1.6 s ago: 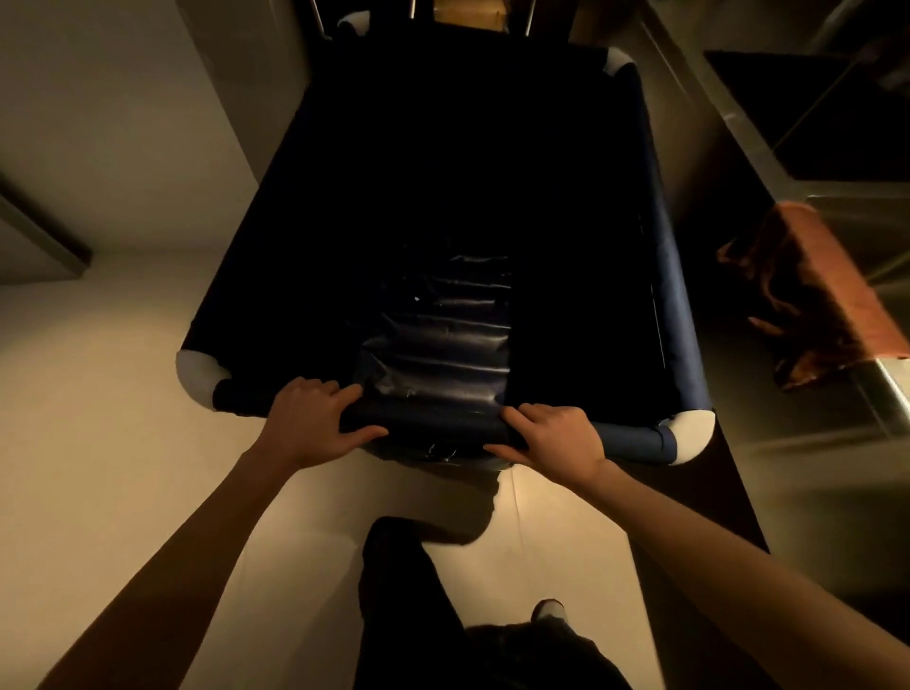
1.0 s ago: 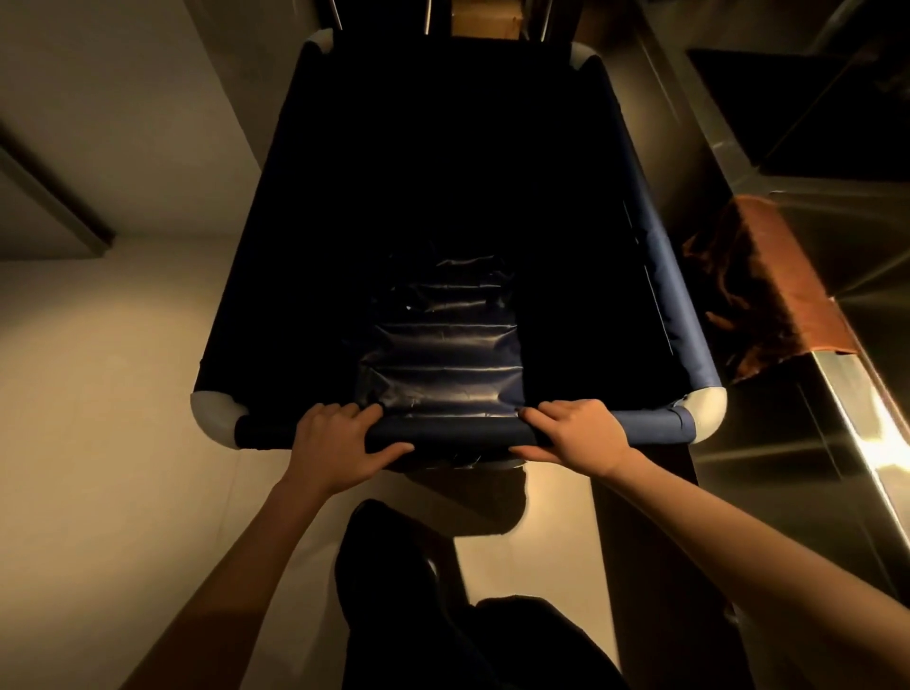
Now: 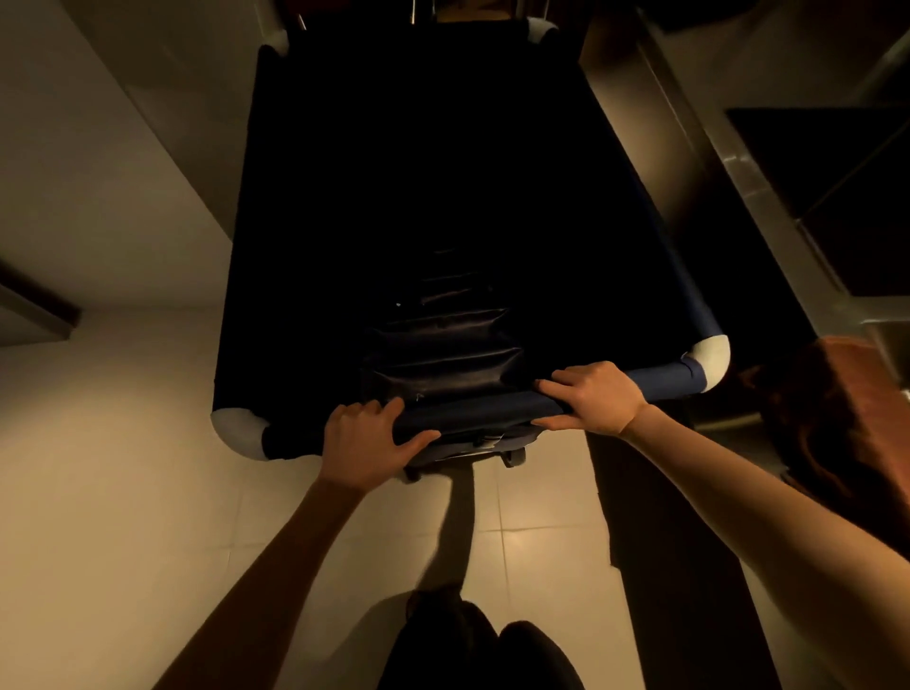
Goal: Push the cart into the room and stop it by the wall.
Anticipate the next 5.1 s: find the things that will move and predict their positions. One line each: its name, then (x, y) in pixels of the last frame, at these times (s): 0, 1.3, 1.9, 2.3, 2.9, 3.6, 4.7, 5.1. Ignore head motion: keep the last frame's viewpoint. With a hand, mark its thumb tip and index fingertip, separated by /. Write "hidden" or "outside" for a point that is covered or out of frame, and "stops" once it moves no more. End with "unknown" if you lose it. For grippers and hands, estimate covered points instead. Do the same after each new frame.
dark blue laundry cart: (441, 235) (385, 40) (355, 3) outside outside outside outside outside
left hand: (432, 426)/(392, 416) (364, 167)/(337, 180) (312, 105)/(294, 123) (308, 70)/(291, 90) (277, 70)/(269, 87) (241, 86)/(237, 102) (287, 26)/(283, 44) outside/(276, 34)
right hand: (535, 409)/(537, 380) (437, 174)/(448, 167) (387, 144)/(401, 124) (378, 111)/(392, 95) (343, 105)/(361, 96) (309, 119)/(330, 113) (341, 55)/(356, 49) outside

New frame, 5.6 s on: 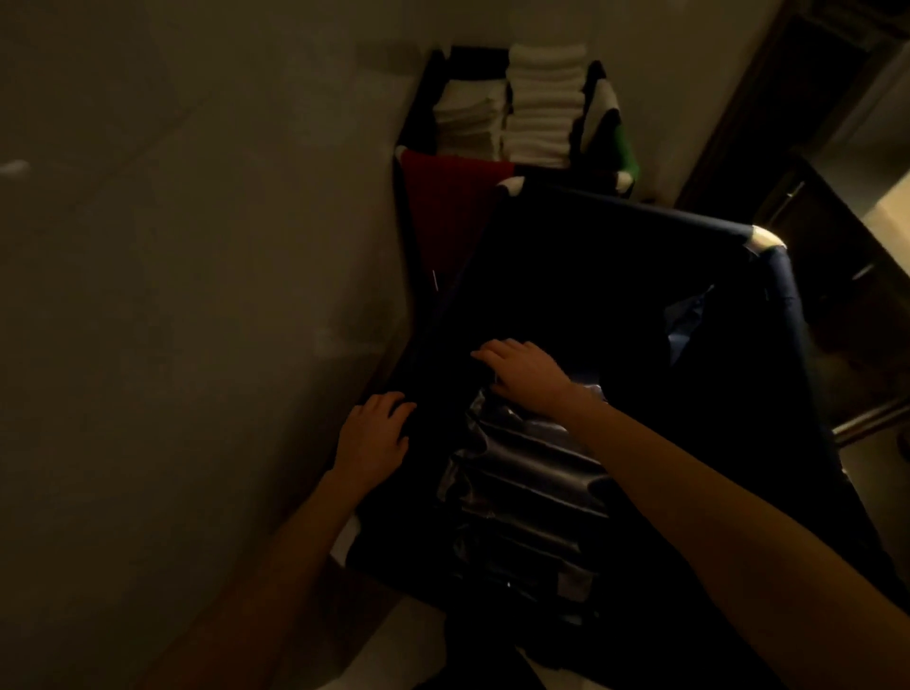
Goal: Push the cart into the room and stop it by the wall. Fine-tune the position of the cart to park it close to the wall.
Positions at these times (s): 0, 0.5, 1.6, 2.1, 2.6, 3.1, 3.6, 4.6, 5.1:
dark blue laundry cart: (604, 413) (597, 401) (588, 384) (567, 381) (564, 387) (544, 388) (553, 381) (544, 383) (549, 404)
left hand: (396, 462)/(406, 425) (415, 375)/(393, 337) (416, 381)/(400, 348) (398, 386)/(376, 349) (388, 391)/(367, 356) (371, 402)/(346, 366) (368, 380)/(351, 363) (472, 612)/(442, 581) outside/(466, 679)
right hand: (490, 382)/(472, 344) (446, 319)/(422, 295) (430, 321)/(413, 322) (416, 336)/(402, 334) (399, 337)/(380, 337) (378, 348)/(360, 349) (399, 326)/(389, 328) (508, 636)/(519, 572) outside/(574, 672)

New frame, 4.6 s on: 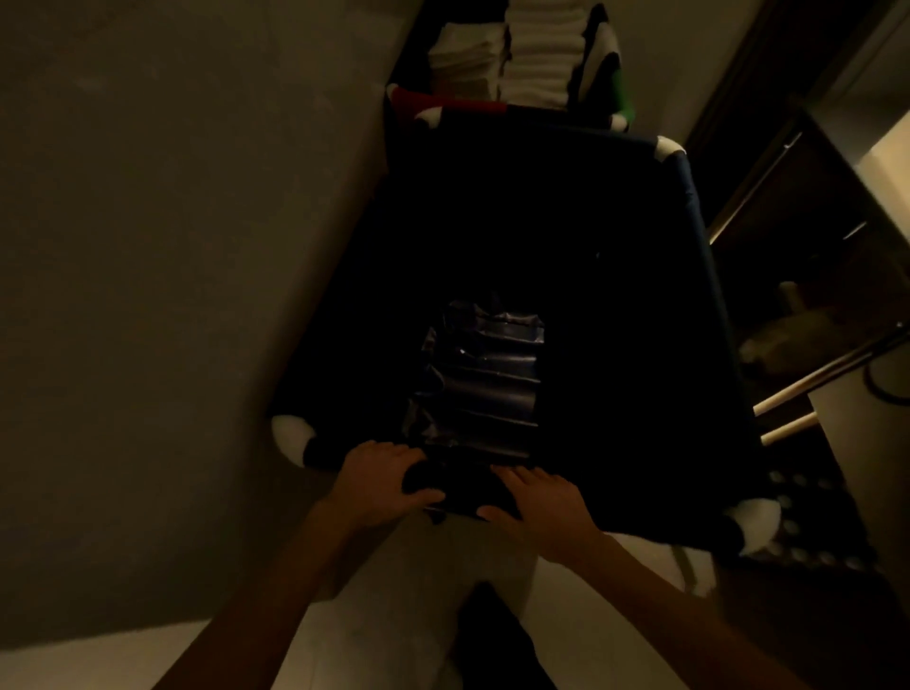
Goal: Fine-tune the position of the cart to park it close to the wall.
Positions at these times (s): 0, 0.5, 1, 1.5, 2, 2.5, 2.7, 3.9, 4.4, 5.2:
dark blue laundry cart: (529, 320) (533, 339) (532, 336) (525, 326) (521, 317) (497, 323) (482, 329) (482, 329) (471, 312) (448, 290)
left hand: (446, 486)/(421, 471) (481, 578)/(441, 548) (460, 571)/(458, 537) (385, 474)/(397, 446) (378, 474)/(387, 451) (464, 509)/(445, 438) (605, 410)/(571, 371) (461, 216)/(433, 178) (425, 187)/(397, 161) (383, 195)/(368, 191)
right hand: (477, 500)/(493, 462) (508, 574)/(540, 546) (539, 562)/(549, 523) (453, 498)/(469, 460) (441, 505)/(457, 466) (592, 425)/(574, 386) (697, 372)/(673, 337) (491, 140)/(460, 122) (446, 131)/(420, 118) (417, 147)/(389, 138)

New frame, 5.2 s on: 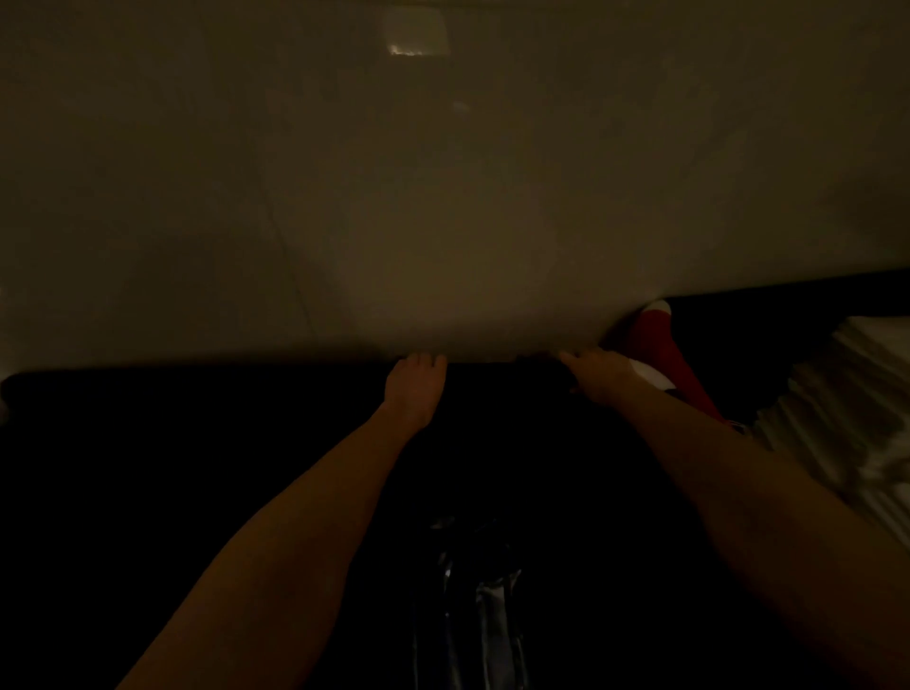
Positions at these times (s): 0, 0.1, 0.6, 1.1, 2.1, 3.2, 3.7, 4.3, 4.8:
dark blue laundry cart: (419, 534) (415, 537) (420, 521) (416, 578) outside outside outside outside (213, 682)
left hand: (433, 383)/(431, 362) (421, 376)/(419, 358) (394, 399)/(407, 358) (449, 440)/(439, 373) outside outside outside outside outside
right hand: (570, 386)/(558, 345) (560, 375)/(548, 336) (549, 356)/(534, 314) (542, 428)/(530, 368) outside outside outside outside outside

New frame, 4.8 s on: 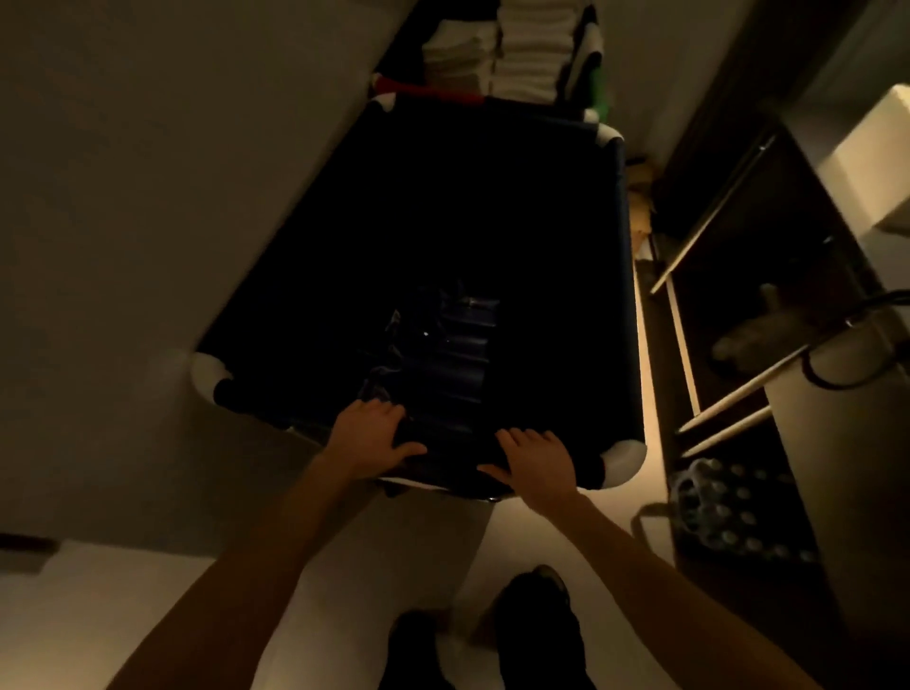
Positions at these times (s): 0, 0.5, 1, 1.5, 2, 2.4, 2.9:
dark blue laundry cart: (455, 285) (452, 280) (443, 282) (432, 273) (425, 270) (417, 275) (414, 285)
left hand: (431, 442)/(396, 421) (441, 433)/(411, 403) (437, 436)/(416, 399) (430, 420)/(396, 427) (428, 420)/(401, 416) (430, 422)/(405, 420) (425, 431)/(407, 398)
right hand: (479, 462)/(505, 454) (494, 445)/(513, 426) (492, 438)/(510, 429) (481, 434)/(501, 423) (477, 435)/(500, 425) (476, 430)/(500, 426) (478, 434)/(489, 394)

